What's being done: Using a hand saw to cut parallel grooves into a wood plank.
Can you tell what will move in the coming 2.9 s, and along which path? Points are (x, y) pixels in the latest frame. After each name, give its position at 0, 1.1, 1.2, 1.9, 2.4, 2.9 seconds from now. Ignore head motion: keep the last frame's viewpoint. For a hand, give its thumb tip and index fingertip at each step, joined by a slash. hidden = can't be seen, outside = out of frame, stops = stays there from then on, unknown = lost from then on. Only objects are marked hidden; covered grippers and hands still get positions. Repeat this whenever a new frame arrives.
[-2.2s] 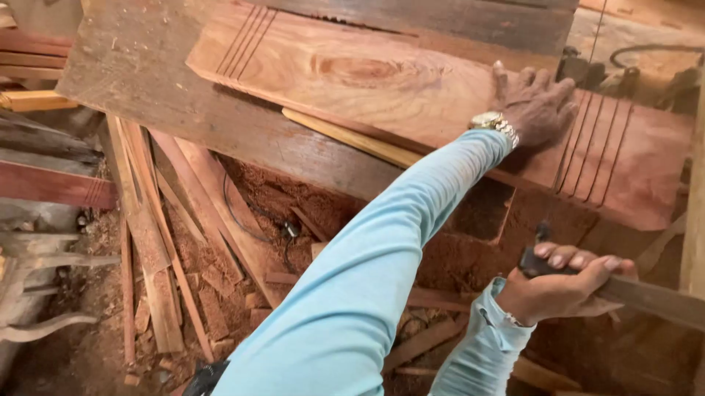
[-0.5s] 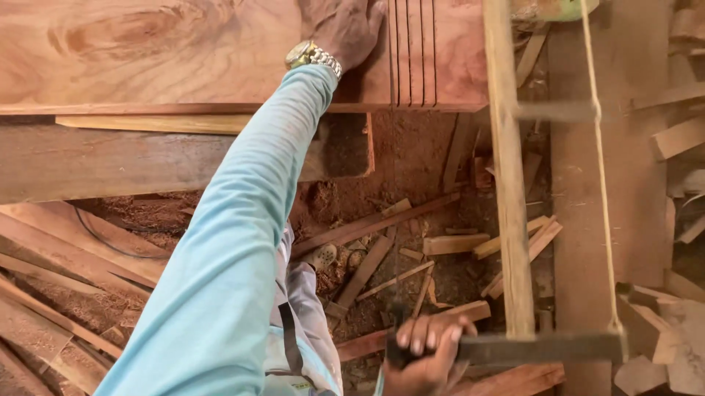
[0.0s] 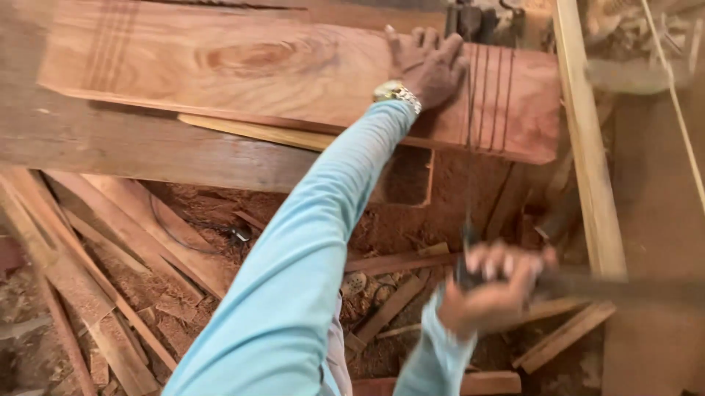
reddish grooved wood plank: (303, 79) (296, 74) (286, 74) (290, 68) stops
wooden frame bow saw: (582, 126) (573, 112) (573, 99) (572, 94) (563, 183) (585, 179)
right hand: (531, 260)/(544, 252) (494, 271)/(481, 277) (502, 207)/(500, 209) (506, 197)/(506, 199) (490, 360)/(495, 354) (510, 342)/(526, 329)

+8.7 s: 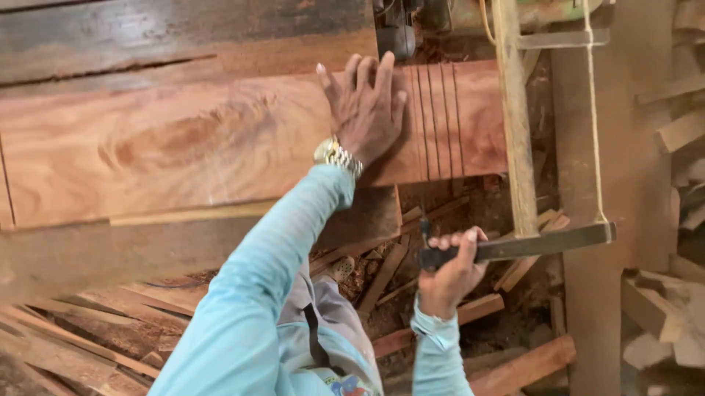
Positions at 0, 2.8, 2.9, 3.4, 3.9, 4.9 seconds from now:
reddish grooved wood plank: (226, 141) hidden (262, 139) (257, 141) (282, 158) (260, 257)
wooden frame bow saw: (511, 72) (534, 107) (528, 104) (614, 215) (573, 395) (640, 359)
right hand: (472, 233)/(475, 231) (467, 242)/(477, 249) (462, 236)/(479, 243) (496, 294)/(512, 305) outside outside

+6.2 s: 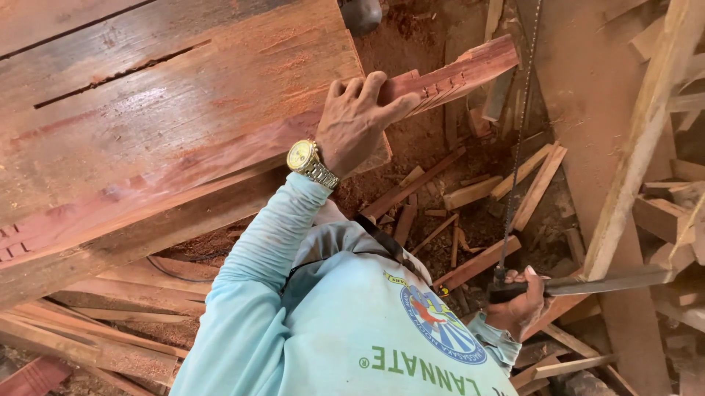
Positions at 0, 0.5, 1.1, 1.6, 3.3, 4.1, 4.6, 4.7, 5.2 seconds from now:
reddish grooved wood plank: (226, 165) (234, 169) (227, 166) (223, 171) (227, 116) (222, 106) (218, 100) (221, 96) (226, 100)
wooden frame bow saw: (650, 116) (636, 114) (605, 95) (590, 86) (478, 36) (480, 72) (481, 73) (476, 62) (477, 39)
left hand: (380, 111)/(415, 93) (388, 110)/(397, 96) (387, 104)/(378, 98) (391, 107)/(383, 91) (342, 45)/(333, 16) unknown
right hand: (532, 271)/(535, 279) (529, 268)/(531, 270) (515, 261)/(526, 267) (513, 258)/(528, 260) (459, 201)/(488, 205) (477, 206)/(493, 186) (480, 220)/(490, 207) (470, 202)/(483, 189) (454, 131)/(467, 121)

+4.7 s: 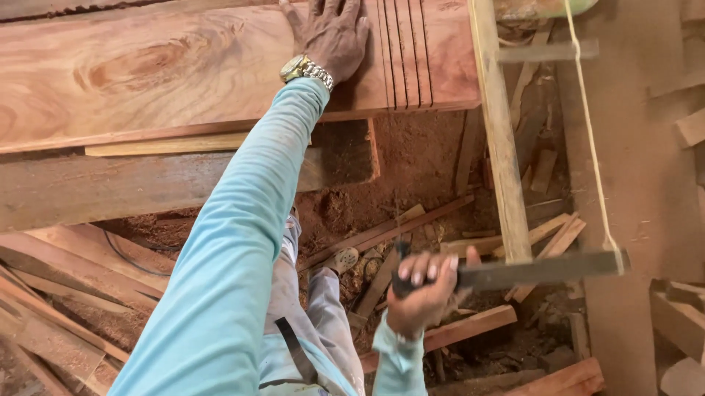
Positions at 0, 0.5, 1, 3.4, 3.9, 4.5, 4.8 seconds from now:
reddish grooved wood plank: (193, 68) (197, 73) (188, 69) hidden (214, 80) (137, 64) (137, 64)
wooden frame bow saw: (491, 77) (496, 43) (491, 91) (477, 59) outside outside outside
right hand: (452, 257)/(472, 243) (446, 159)/(467, 150) (449, 292)/(468, 280) (441, 228)/(456, 220) (463, 196)/(492, 185) outside outside

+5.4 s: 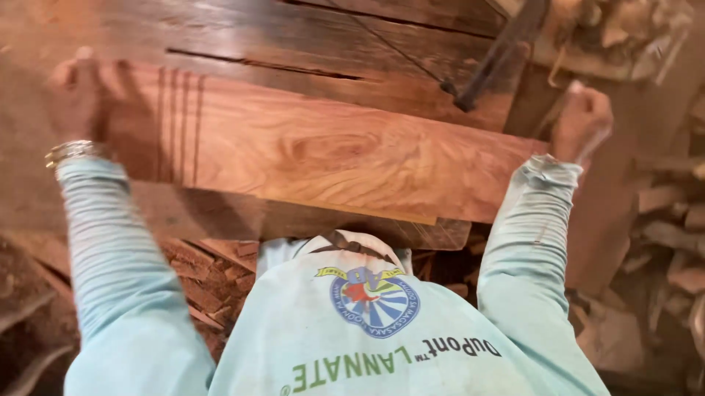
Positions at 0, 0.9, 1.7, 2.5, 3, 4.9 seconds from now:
reddish grooved wood plank: (336, 152) (343, 130) (398, 133) (396, 123) (369, 145) hidden
right hand: (571, 90)/(571, 96) (680, 185)/(627, 158) (653, 189)/(614, 156) (558, 108)/(519, 82) (474, 106)/(440, 87) (291, 198)/(282, 134)

